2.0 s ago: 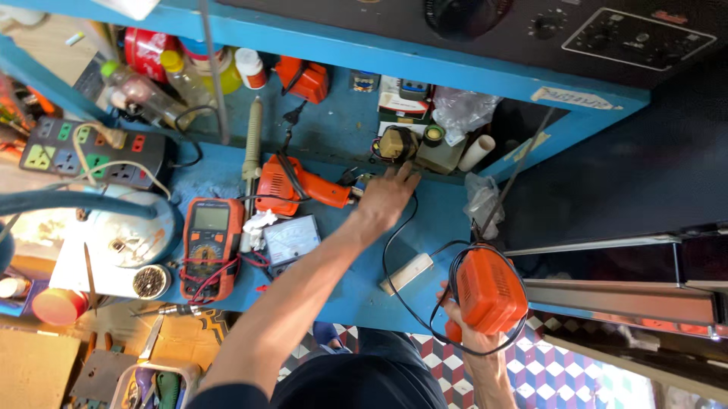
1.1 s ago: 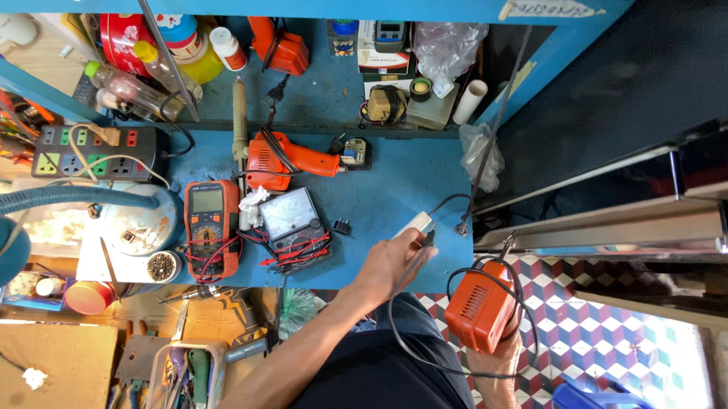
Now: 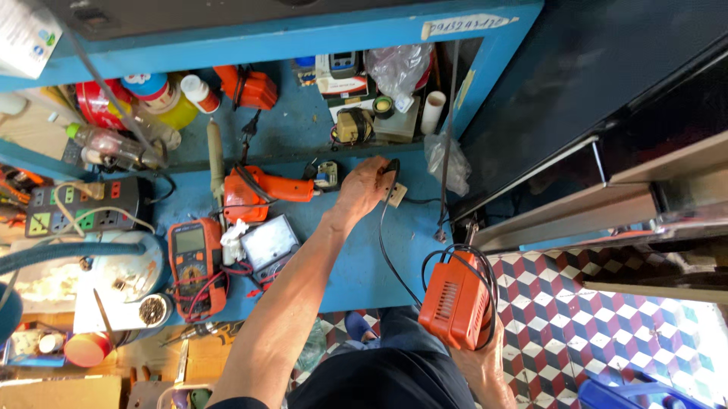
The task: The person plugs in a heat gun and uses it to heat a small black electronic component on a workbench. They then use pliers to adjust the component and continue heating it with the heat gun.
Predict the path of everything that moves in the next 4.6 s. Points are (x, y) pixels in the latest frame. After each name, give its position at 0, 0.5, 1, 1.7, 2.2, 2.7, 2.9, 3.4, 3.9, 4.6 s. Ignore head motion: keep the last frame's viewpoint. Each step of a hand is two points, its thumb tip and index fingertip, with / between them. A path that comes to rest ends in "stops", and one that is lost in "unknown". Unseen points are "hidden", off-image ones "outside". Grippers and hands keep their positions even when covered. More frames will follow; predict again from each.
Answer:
orange soldering heat gun with black cord: (456, 300) (469, 298) (465, 302) (457, 298) (456, 308) (449, 308) (444, 303) (421, 303) (334, 315) (317, 389)
white power strip: (391, 192) (392, 192) (395, 192) (393, 191) (395, 193) (392, 189) (378, 181) (361, 185) stops
left hand: (396, 167)/(389, 164) (397, 185)/(391, 174) (398, 189)/(392, 180) (394, 186)/(383, 181) (399, 186)/(387, 183) (396, 186)/(392, 180) (401, 190)/(396, 186) (373, 196)/(373, 173) (328, 334)/(334, 298) outside/(302, 372)
right hand: (446, 317)/(460, 293) (452, 318)/(466, 299) (449, 320)/(465, 300) (446, 315)/(459, 298) (445, 329)/(458, 314) (439, 325)/(454, 304) (455, 315)/(449, 301) (441, 312)/(454, 280) (413, 325)/(414, 289) (356, 254)/(360, 249)

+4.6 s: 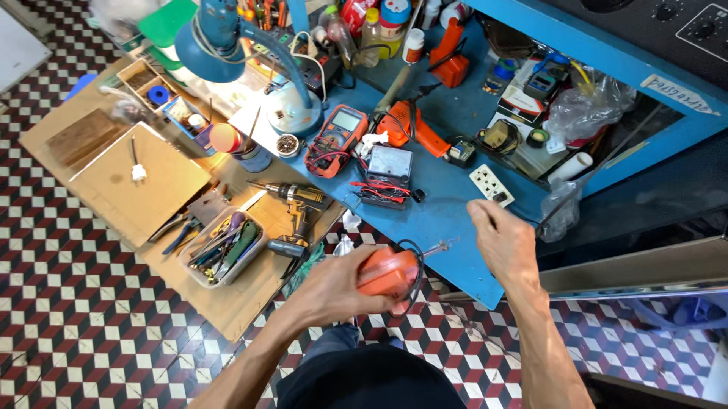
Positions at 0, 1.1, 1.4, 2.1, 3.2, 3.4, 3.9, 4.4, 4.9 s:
orange soldering heat gun with black cord: (388, 274) (304, 290) (283, 294) (226, 318) (303, 256) (288, 261) (269, 257) (286, 205) (307, 206)
left hand: (387, 309)/(380, 259) (303, 302)/(297, 286) (292, 304)/(278, 285) (216, 330)/(223, 312) (227, 187)/(226, 166) (256, 159)/(262, 127) (280, 157)/(283, 131) (182, 186)/(194, 170) (160, 221)/(162, 208)
right hand: (475, 215)/(474, 218) (366, 296)/(353, 287) (319, 351)/(317, 345) (271, 360)/(264, 303) (279, 238)/(289, 235) (276, 243)/(288, 242) (256, 237)/(270, 240) (266, 192)/(280, 196) (283, 197)/(299, 198)

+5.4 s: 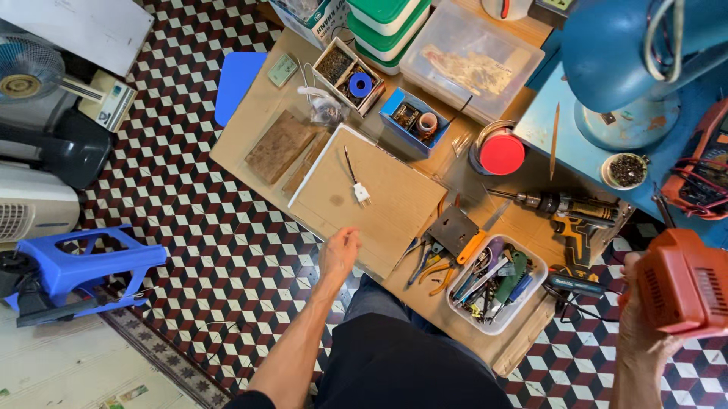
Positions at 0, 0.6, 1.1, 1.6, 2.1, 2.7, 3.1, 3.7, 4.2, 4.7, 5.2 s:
orange soldering heat gun with black cord: (684, 284) (706, 349) (669, 361) (680, 401) (668, 393) (651, 357) (646, 333) (642, 333) (642, 333) (635, 328) (639, 250)
small round tin of flux: (624, 170) (624, 170) (624, 170) (624, 170) (624, 170) (624, 170) (624, 170) (624, 170) (624, 170) (628, 185) (606, 157)
blue desk lamp: (637, 51) (637, 51) (637, 51) (637, 51) (637, 51) (637, 51) (637, 51) (618, 84) (684, 54) outside outside
left hand: (360, 226)/(359, 224) (383, 198)/(380, 213) (380, 234)/(375, 239) (404, 250)/(397, 258) (401, 251)/(395, 254) (446, 211)/(446, 204) (603, 199)/(633, 168) (584, 126)/(625, 150) (636, 147)/(673, 113) (617, 203)/(632, 164) (586, 182)/(616, 125)
right hand: (625, 270)/(645, 260) (645, 309)/(674, 316) (624, 313)/(656, 315) (613, 340)/(660, 346) (606, 333)/(663, 344) (599, 310)/(623, 310) (593, 296)/(598, 294) (601, 295)/(601, 296) (603, 299)/(600, 300) (579, 308)/(589, 290) (592, 232)/(595, 237)

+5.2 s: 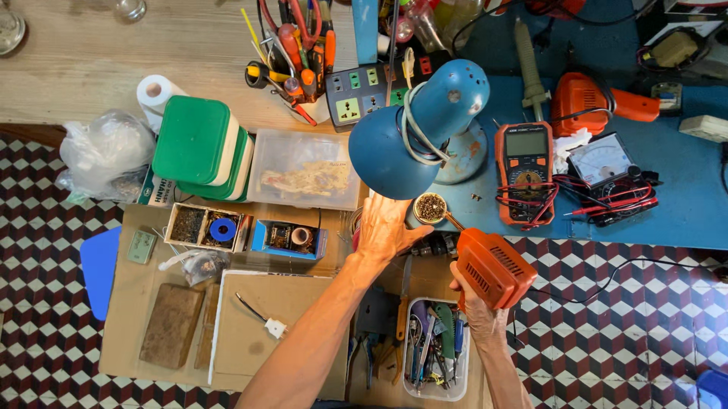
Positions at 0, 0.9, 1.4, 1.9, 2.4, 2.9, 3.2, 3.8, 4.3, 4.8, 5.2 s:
left hand: (429, 232)/(419, 183) (431, 229)/(422, 188) (394, 225)/(396, 211) (396, 204)/(398, 195) (405, 228)/(400, 189) (432, 228)/(424, 185) stops
right hand: (456, 269)/(461, 270) (455, 270)/(465, 263) (455, 268)/(467, 260) (455, 269)/(469, 257) (459, 275)/(477, 258) (456, 273)/(469, 259) (458, 275)/(473, 259) (464, 285)/(482, 264) (459, 277)/(478, 257) (456, 275)/(474, 256) (460, 278)/(475, 264)

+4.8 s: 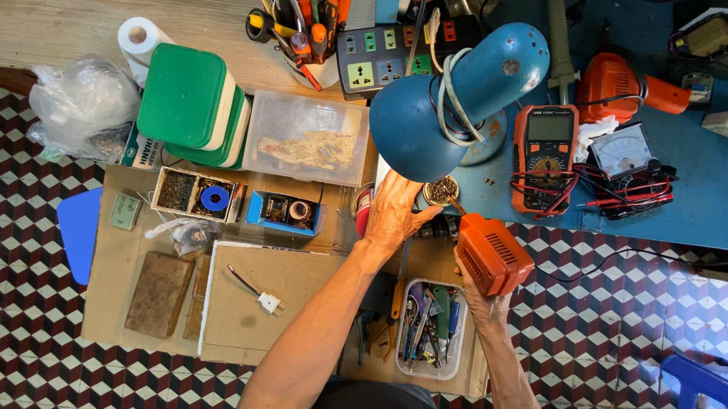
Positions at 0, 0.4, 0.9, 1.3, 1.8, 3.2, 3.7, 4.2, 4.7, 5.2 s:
orange soldering heat gun with black cord: (494, 253) (497, 258) (499, 256) (498, 255) (502, 255) (499, 255) (503, 258) (503, 260) (499, 263) (516, 300)
right hand: (459, 259)/(479, 241) (463, 263)/(479, 249) (460, 255)/(470, 247) (456, 254)/(461, 241) (456, 254)/(460, 241) (456, 254)/(457, 243) (460, 254)/(462, 243) (460, 256)/(465, 244) (462, 263)/(469, 258) (485, 301)/(493, 294)

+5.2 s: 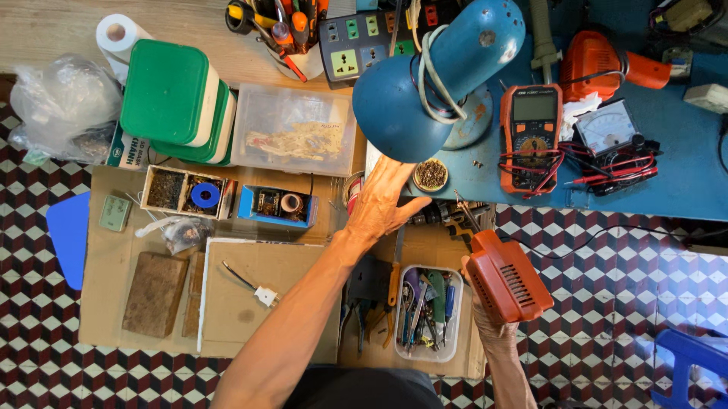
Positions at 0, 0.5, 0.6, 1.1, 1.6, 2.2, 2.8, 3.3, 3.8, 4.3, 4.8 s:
orange soldering heat gun with black cord: (507, 278) (529, 335) (527, 344) outside outside outside outside outside outside stops
square gray metal plate: (370, 279) (370, 279) (370, 279) (370, 279) (367, 290) (340, 302) (368, 294) (382, 269) (373, 263) stops
left hand: (426, 198)/(419, 147) (322, 293)/(324, 290) (317, 303)/(316, 308) (341, 317)/(341, 302) (359, 297)/(360, 286) (326, 310)/(329, 300) (357, 300)/(358, 290) (376, 275)/(378, 264) (346, 304)/(352, 292) (359, 312)/(355, 296) (363, 296)/(358, 286)
right hand: (477, 281)/(485, 275) (478, 315)/(492, 302) (475, 326)/(491, 309) (461, 381)/(479, 362) outside/(485, 400) (460, 408)/(475, 394) outside/(487, 398) (481, 408)/(492, 398) (456, 390)/(468, 380) stops

